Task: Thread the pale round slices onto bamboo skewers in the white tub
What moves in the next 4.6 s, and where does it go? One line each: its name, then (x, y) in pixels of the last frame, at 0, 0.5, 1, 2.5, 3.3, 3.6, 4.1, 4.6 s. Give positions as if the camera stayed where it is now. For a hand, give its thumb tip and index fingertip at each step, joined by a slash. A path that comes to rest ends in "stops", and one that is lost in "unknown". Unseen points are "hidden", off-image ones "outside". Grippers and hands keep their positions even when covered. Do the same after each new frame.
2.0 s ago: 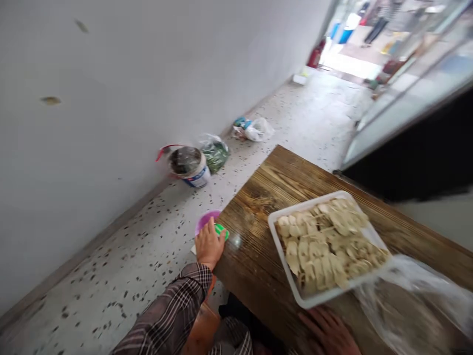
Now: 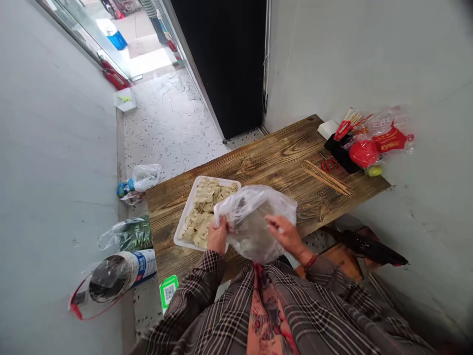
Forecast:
thin translucent plastic bag: (255, 222) (254, 226) (253, 230) (221, 213) (183, 226) (174, 220) (172, 212) (189, 163)
right hand: (268, 230)/(265, 220) (272, 208)/(266, 192) (257, 210)/(258, 209) (187, 213)/(195, 219) (176, 197)/(186, 201) (170, 193)/(181, 193) (157, 186)/(160, 183) (202, 128)/(201, 129)

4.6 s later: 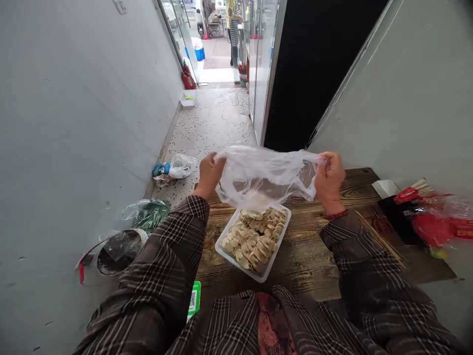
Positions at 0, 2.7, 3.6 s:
white tub of pale round slices: (254, 237) (248, 253) (253, 232)
thin translucent plastic bag: (266, 176) (245, 228) (253, 206)
left hand: (225, 155)/(222, 160) (222, 271)/(226, 262) (216, 244)/(213, 232)
right hand: (325, 159)/(320, 159) (272, 238)/(273, 245) (283, 250)/(280, 249)

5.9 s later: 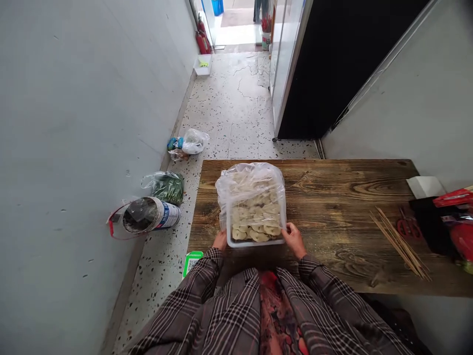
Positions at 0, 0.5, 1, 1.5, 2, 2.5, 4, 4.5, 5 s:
white tub of pale round slices: (255, 208) (255, 208) (255, 208) (255, 208) (255, 208) (255, 208) (254, 225) stops
thin translucent plastic bag: (250, 192) (253, 201) (256, 206) (256, 210) (255, 209) (254, 214) stops
left hand: (231, 227)/(233, 231) (224, 242)/(225, 249) (227, 261)/(228, 254) (231, 250)/(232, 248) (227, 254)/(229, 257) (223, 274)/(221, 278) (236, 261)/(232, 271) (228, 248)/(227, 252) (230, 256)/(231, 254)
right hand: (281, 229)/(282, 230) (287, 254)/(285, 257) (278, 263)/(279, 257) (279, 267)/(280, 263) (278, 266)/(281, 265) (275, 258)/(277, 254) unknown

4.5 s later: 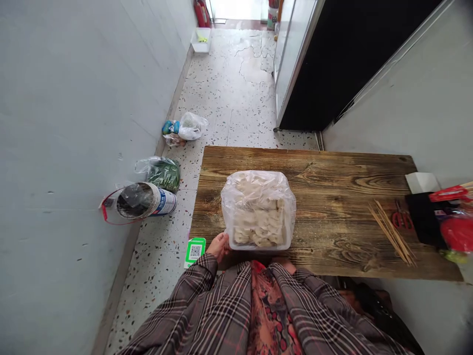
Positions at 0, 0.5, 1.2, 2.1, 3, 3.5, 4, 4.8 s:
white tub of pale round slices: (259, 212) (258, 213) (258, 213) (258, 215) (258, 210) (251, 212) (239, 173) (242, 177)
thin translucent plastic bag: (259, 204) (258, 204) (258, 205) (257, 209) (258, 203) (251, 205) (240, 171) (241, 178)
left hand: (232, 234)/(230, 238) (233, 242)/(234, 240) (234, 251)/(236, 245) (219, 233)/(220, 232) (235, 201)/(238, 202) unknown

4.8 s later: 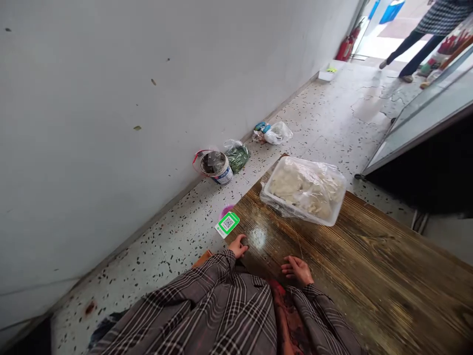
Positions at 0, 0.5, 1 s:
left hand: (248, 249)/(247, 239) (236, 248)/(235, 246) (196, 256)/(198, 259)

